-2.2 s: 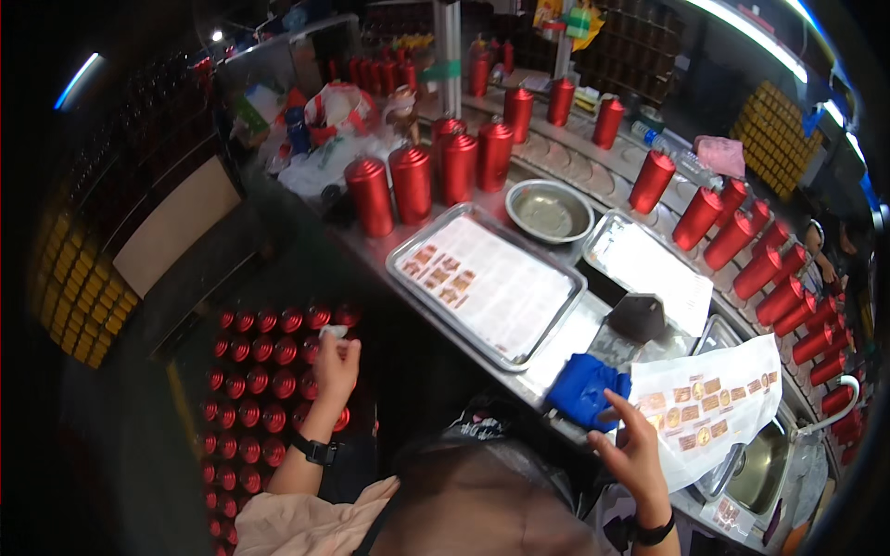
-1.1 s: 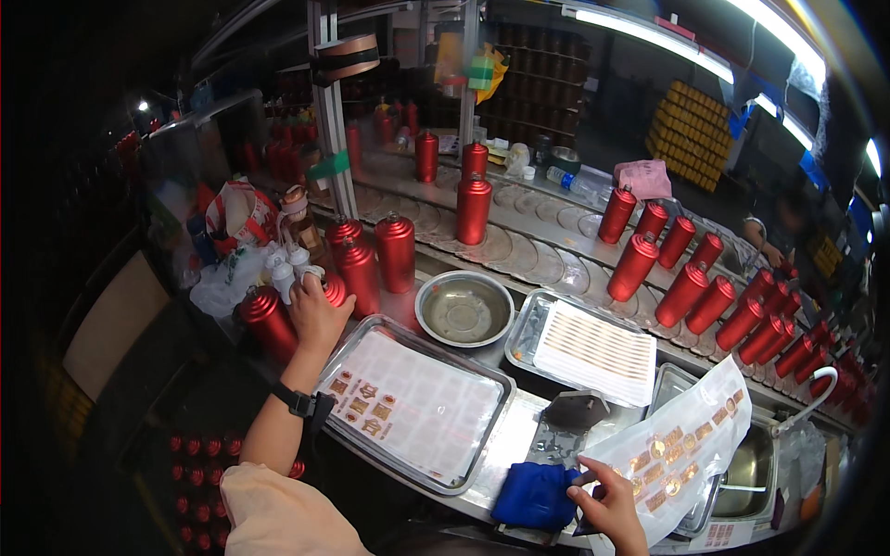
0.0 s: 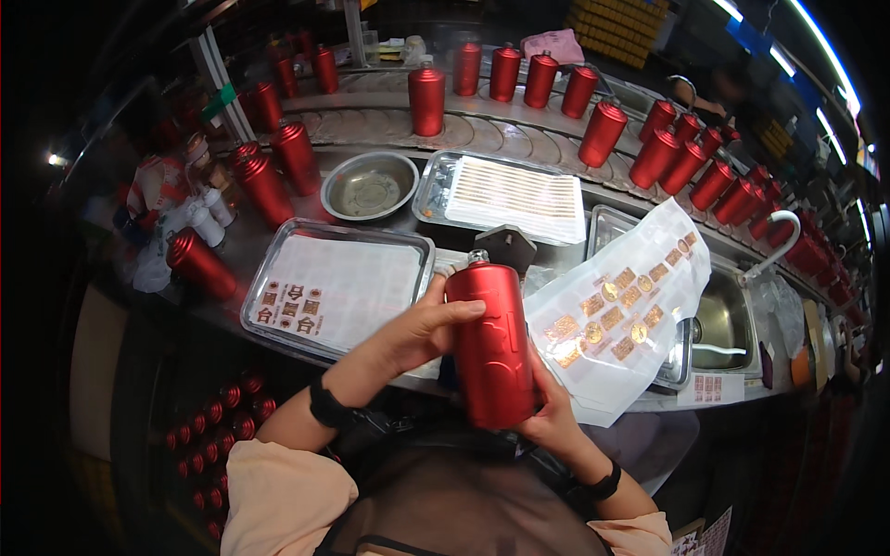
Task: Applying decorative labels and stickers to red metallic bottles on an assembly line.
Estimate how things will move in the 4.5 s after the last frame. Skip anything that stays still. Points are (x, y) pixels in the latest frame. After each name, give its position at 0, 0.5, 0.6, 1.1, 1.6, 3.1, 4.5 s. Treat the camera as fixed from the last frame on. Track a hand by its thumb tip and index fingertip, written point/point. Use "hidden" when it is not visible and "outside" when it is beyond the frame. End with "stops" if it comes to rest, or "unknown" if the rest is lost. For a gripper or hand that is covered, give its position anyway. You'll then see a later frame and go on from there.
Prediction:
red metallic bottle: (491, 343) (501, 324) (500, 318) (508, 317) stops
gold character decal: (309, 313) (309, 313) (309, 313) (309, 313) hidden (317, 328) (349, 227)
dark blue squeegee card: hidden hidden hidden (581, 399) (582, 388) (587, 391) (574, 380)
left hand: (479, 301)/(480, 276) (515, 286)/(486, 271) (519, 283)/(488, 263) (383, 297)/(378, 276) (326, 312)/(326, 291) (322, 296)/(327, 278) (344, 201)/(347, 176)
right hand: (494, 417)/(528, 330) (512, 392)/(540, 314) (507, 385)/(537, 307) (556, 374)/(574, 311) (563, 352)/(576, 307) (572, 351)/(579, 321) (559, 343)/(565, 313)

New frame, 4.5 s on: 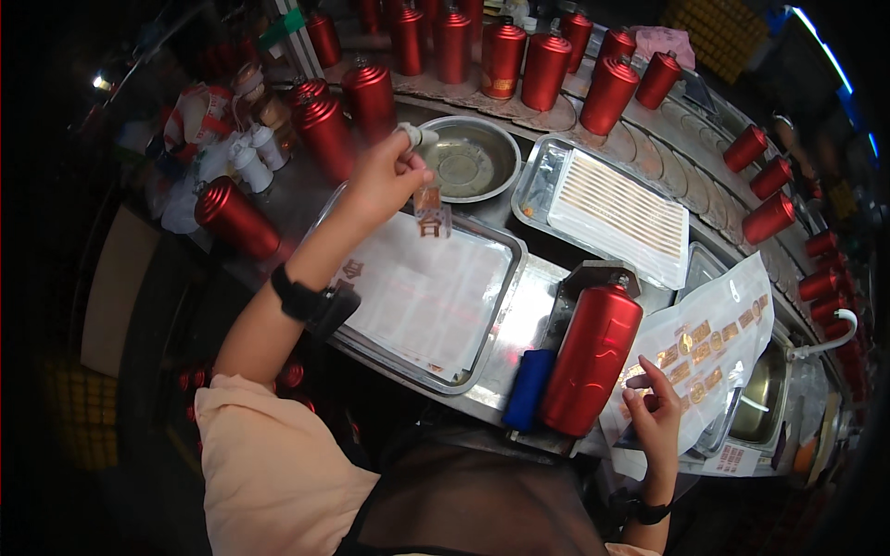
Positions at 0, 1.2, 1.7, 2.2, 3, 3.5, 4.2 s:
gold character decal: (430, 208) (619, 357) (612, 351) (607, 348) (608, 341) stops
dark blue squeegee card: (630, 435) hidden (599, 416) (600, 414) (608, 415) (604, 416) (610, 412)
left hand: (427, 175)/(435, 143) (597, 331)/(625, 286) (625, 312)/(625, 299) (619, 308)/(628, 286) (591, 364)/(577, 313) (590, 371)/(575, 316) (589, 361)/(574, 311)
right hand: (628, 393)/(643, 361) (575, 439)/(617, 364) (592, 371)/(637, 329) (597, 366)/(637, 329) (607, 363)/(635, 328) (595, 368)/(635, 329) (611, 359)/(635, 326)

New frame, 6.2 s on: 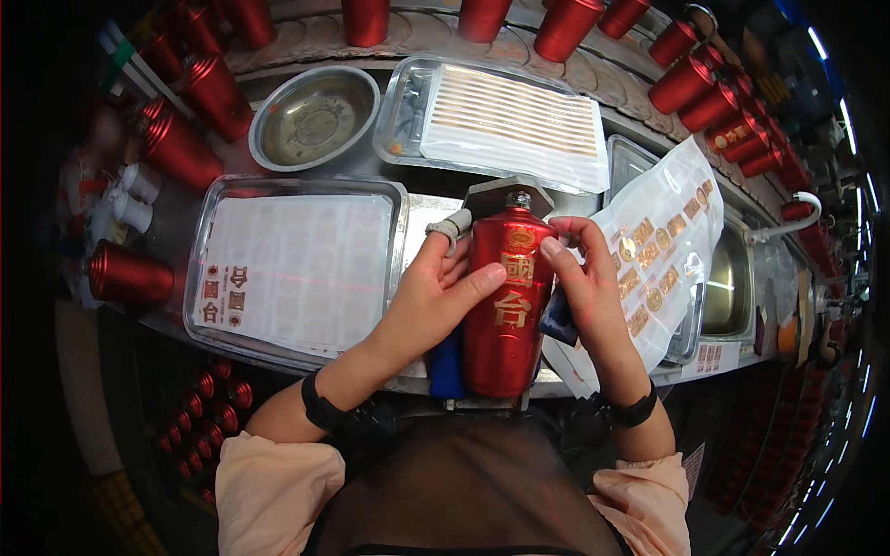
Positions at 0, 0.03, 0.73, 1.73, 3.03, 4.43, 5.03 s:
dark blue squeegee card: (559, 317) (558, 317) (554, 317) (545, 346) (551, 324) (554, 325) (563, 328)
left hand: (499, 269)/(483, 224) (498, 262)/(487, 221) (504, 243)/(492, 212) unknown
right hand: (539, 246)/(554, 220) (538, 245)/(553, 220) (532, 246)/(549, 220) (521, 286)/(557, 233) (519, 260)/(545, 224) (529, 265)/(547, 218) (538, 262)/(546, 222)

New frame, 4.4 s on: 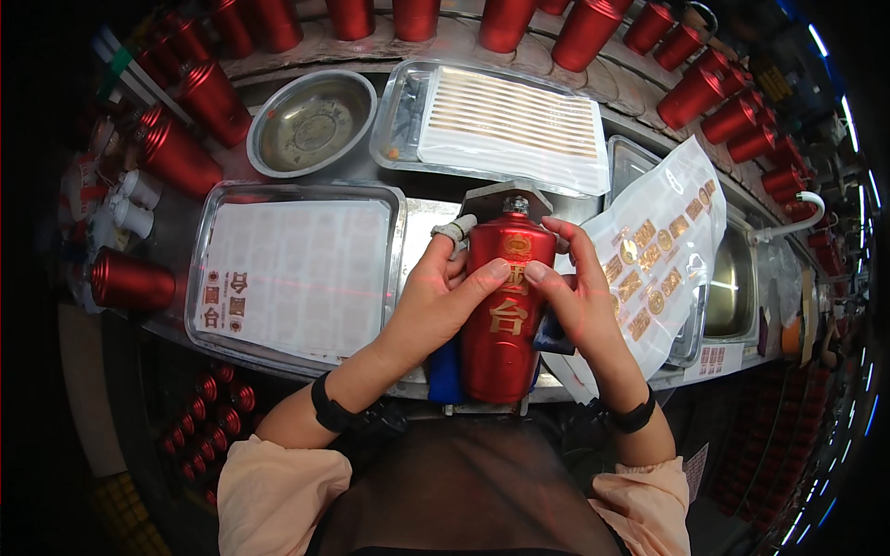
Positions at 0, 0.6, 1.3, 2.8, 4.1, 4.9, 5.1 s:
dark blue squeegee card: (553, 332) (562, 334) (556, 357) (543, 369) (546, 362) (550, 369) (547, 361)
left hand: (505, 267)/(489, 231) (509, 260)/(491, 228) (503, 296)/(480, 247) (506, 314)/(481, 257) (511, 298)/(487, 249) (503, 305)/(482, 256) (507, 304)/(483, 255)
right hand: (528, 271)/(547, 223) (537, 268)/(545, 227) (533, 294)/(550, 242) (518, 309)/(549, 251) (535, 286)/(540, 247) (532, 304)/(551, 248) (528, 289)/(541, 251)

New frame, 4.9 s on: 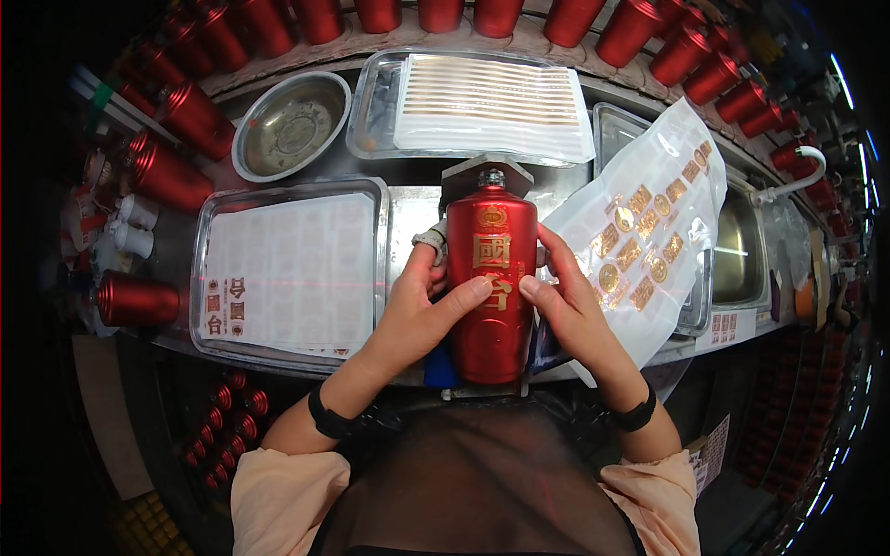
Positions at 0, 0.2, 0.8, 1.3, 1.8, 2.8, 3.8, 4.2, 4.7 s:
dark blue squeegee card: (547, 345) (542, 336) (541, 320) (545, 308) (541, 302) (555, 355) (561, 319) (563, 273) (554, 217)
left hand: (487, 281)/(466, 235) (491, 280)/(466, 234) (484, 245)/(468, 213) (486, 232)/(473, 209) (485, 214)/(477, 213) (477, 286)/(461, 243) (484, 290)/(463, 247) (493, 306)/(464, 260) (498, 305)/(468, 262)
right hand: (520, 279)/(537, 220) (514, 264)/(526, 224) (510, 245)/(532, 208) (511, 235)/(528, 203) (507, 224)/(522, 202) (523, 290)/(532, 230) (537, 248)/(531, 240) (557, 272)/(575, 228) (541, 210)/(551, 180)

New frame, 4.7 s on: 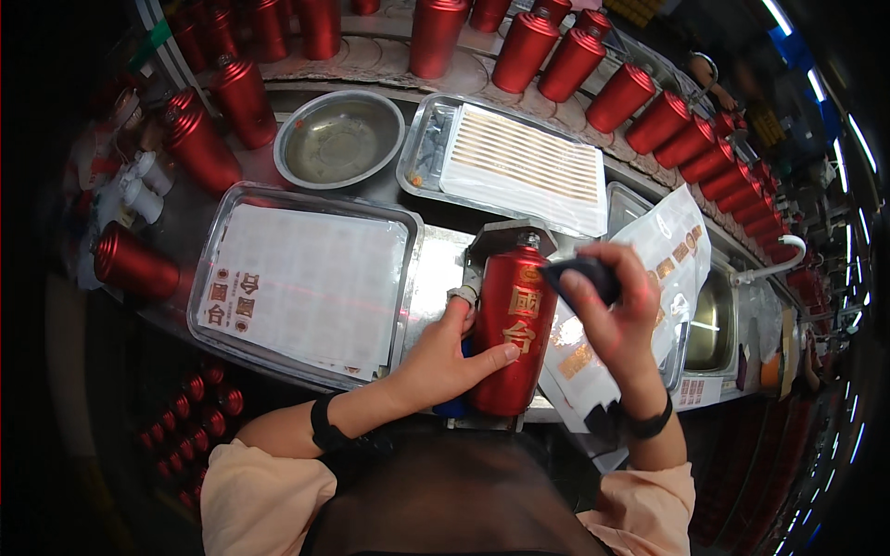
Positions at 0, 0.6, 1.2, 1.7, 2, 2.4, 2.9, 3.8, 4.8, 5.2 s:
gold character decal: (523, 307) (518, 310) (513, 309) (513, 309) (513, 309) (507, 306) (500, 306) (512, 303) stops
dark blue squeegee card: (580, 282) (557, 292) (523, 284) (505, 379) (525, 325) (558, 344) (574, 335) (574, 303) (572, 324) (575, 322)
left hand: (515, 348)/(488, 307) (514, 350)/(490, 306) (465, 323)/(479, 288) (478, 321)/(493, 300) (479, 320)/(488, 297) (495, 335)/(481, 286) (494, 339)/(478, 285) (497, 345)/(505, 288) (493, 332)/(502, 298) (514, 296)/(521, 272)
right hand: (570, 275)/(584, 252) (544, 291)/(556, 270) (525, 320)/(521, 297) (507, 406)/(501, 393) (525, 359)/(525, 344) (555, 331)/(574, 323) (576, 317)/(586, 312) (565, 297)/(582, 286) (570, 309)/(583, 306) (572, 309)/(586, 306)

